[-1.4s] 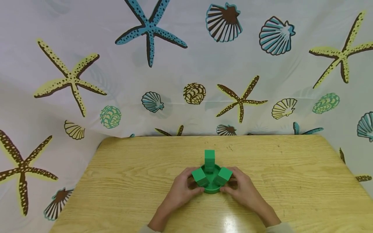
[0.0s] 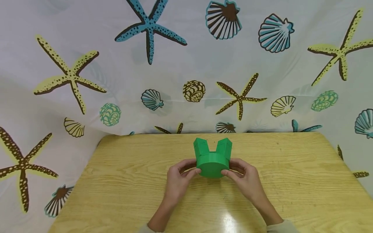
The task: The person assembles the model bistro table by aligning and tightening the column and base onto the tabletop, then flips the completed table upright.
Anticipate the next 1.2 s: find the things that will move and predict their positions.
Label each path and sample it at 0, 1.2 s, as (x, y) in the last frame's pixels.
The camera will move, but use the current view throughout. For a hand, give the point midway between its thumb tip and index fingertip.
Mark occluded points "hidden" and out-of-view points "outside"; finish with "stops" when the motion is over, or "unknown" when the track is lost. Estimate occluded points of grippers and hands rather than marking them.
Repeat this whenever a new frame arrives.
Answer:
green model bistro table: (213, 160) (213, 168)

